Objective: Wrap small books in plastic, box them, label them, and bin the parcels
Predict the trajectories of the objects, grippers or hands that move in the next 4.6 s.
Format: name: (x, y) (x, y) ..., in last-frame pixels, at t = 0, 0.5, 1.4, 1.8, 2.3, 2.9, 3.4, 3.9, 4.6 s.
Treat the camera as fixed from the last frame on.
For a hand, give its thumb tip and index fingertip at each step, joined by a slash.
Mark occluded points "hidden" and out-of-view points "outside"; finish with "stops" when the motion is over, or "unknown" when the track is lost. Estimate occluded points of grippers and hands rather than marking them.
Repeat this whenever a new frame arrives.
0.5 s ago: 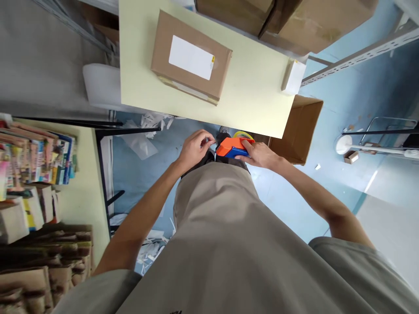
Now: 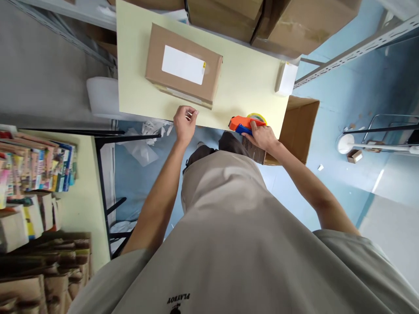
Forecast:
small cardboard box with white labels: (183, 66) (183, 66) (177, 75) (174, 80) (180, 74) (176, 87) (181, 88) (185, 84) (180, 92)
orange and blue tape dispenser: (246, 125) (243, 117) (228, 121) (258, 116) (230, 79) (208, 111) (239, 92) (220, 118) (229, 91)
left hand: (199, 109)/(194, 112) (198, 100)/(194, 104) unknown
right hand: (242, 134)/(252, 124) (240, 123)/(247, 118) (227, 130)/(229, 125) (252, 122)/(255, 117) (230, 88)/(229, 80) (216, 116)/(207, 117) (238, 100)/(238, 95) (226, 123)/(220, 123) (227, 99)/(229, 95)

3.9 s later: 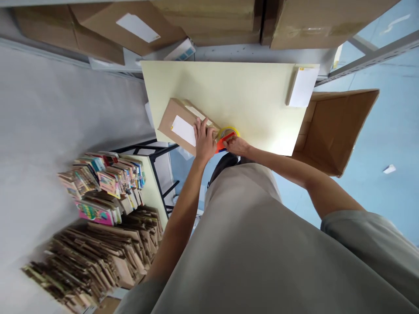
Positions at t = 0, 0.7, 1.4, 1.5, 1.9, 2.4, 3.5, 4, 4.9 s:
small cardboard box with white labels: (187, 126) (188, 128) (181, 124) (180, 124) (164, 117) (158, 115) (141, 118) (141, 118) (167, 114)
orange and blue tape dispenser: (226, 140) (233, 113) (230, 118) (237, 101) (219, 110) hidden (171, 64) outside hidden
left hand: (221, 139)/(219, 132) (215, 130)/(195, 120) (195, 145)/(195, 128) (195, 146)/(195, 129) (176, 138)/(181, 121) (190, 119)/(177, 109) (159, 111)/(172, 111) (97, 7)/outside (162, 131)/(153, 128)
right hand: (231, 145)/(228, 142) (229, 123)/(234, 115) (230, 125)/(229, 118) (233, 114)/(236, 102) (218, 121)/(219, 107) unknown

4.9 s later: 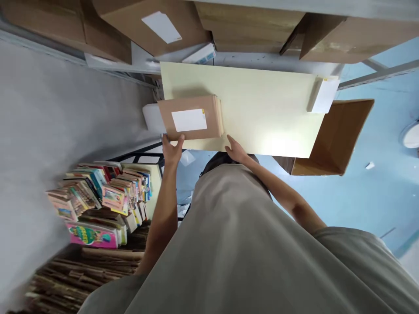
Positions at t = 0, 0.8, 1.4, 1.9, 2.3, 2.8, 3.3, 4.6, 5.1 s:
small cardboard box with white labels: (191, 119) (209, 110) (243, 120) (270, 101) (267, 107) stops
white label with a yellow corner: (324, 95) (324, 95) (324, 95) (324, 95) (324, 95) (324, 95) (323, 95) (332, 125) (318, 123)
left hand: (182, 136)/(171, 133) (197, 129)/(188, 119) (223, 111)/(217, 119) (237, 126)/(237, 122) (235, 111)/(236, 100) (311, 103)/(320, 94) (312, 106)/(318, 96) unknown
right hand: (226, 146)/(224, 135) (230, 125)/(241, 115) (266, 121)/(262, 133) (288, 130)/(285, 118) (319, 102)/(314, 92) (325, 83)/(314, 84) (335, 83)/(320, 85) (352, 113)/(346, 114) (344, 102)/(338, 99)

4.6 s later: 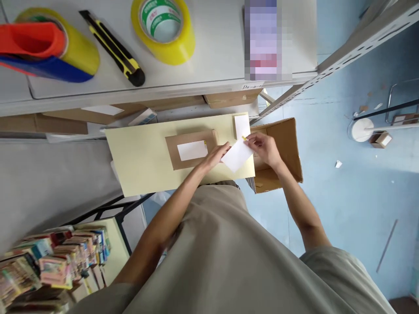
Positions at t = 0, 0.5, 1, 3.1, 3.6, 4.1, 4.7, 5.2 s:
white label with a yellow corner: (237, 154) (201, 163) (165, 174) (144, 189) (172, 174) (191, 164) (196, 173) (188, 176)
right hand: (244, 144)/(244, 144) (206, 147)/(213, 142) (165, 159)/(182, 150) (144, 200)/(153, 202) (172, 189)/(172, 191) (197, 172)/(196, 173) (202, 160)/(205, 159) (201, 180)/(199, 183)

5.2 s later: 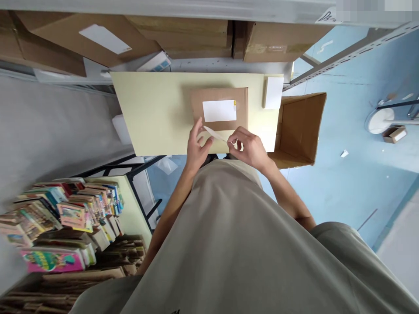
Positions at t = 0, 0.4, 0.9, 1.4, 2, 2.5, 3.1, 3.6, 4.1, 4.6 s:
white label with a yellow corner: (217, 135) (217, 130) (220, 111) (220, 110) (220, 110) (220, 110) (220, 109) (220, 110) stops
left hand: (217, 135)/(208, 123) (205, 127)/(200, 127) (208, 107)/(204, 111) (208, 106)/(204, 110) (207, 105)/(204, 109) (208, 105)/(205, 109) (208, 102)/(206, 107) (208, 105)/(206, 109) (203, 108)/(204, 108) (203, 108)/(202, 109)
right hand: (232, 142)/(229, 145) (232, 128)/(236, 133) (233, 102)/(235, 111) (234, 102)/(235, 109) (235, 103)/(235, 108) (236, 104)/(236, 108) (236, 104)/(236, 106) (236, 102)/(236, 107) (227, 126)/(226, 118) (222, 116)/(220, 107)

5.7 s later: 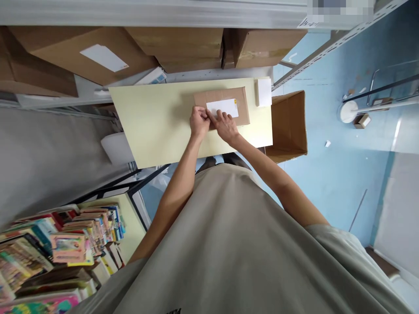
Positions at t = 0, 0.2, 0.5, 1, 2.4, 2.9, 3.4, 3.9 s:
small cardboard box with white labels: (222, 108) (222, 108) (222, 108) (222, 108) (272, 125) (249, 118) (270, 111) hidden
left hand: (211, 117)/(206, 110) (211, 121)/(206, 112) (211, 122)/(209, 113) (209, 122)/(204, 115) (270, 124)/(269, 115) (253, 126)/(249, 120) (285, 132)/(287, 131) (214, 187)/(213, 179)
right hand: (217, 122)/(207, 108) (231, 125)/(224, 108) (231, 128)/(230, 113) (239, 122)/(241, 107) unknown

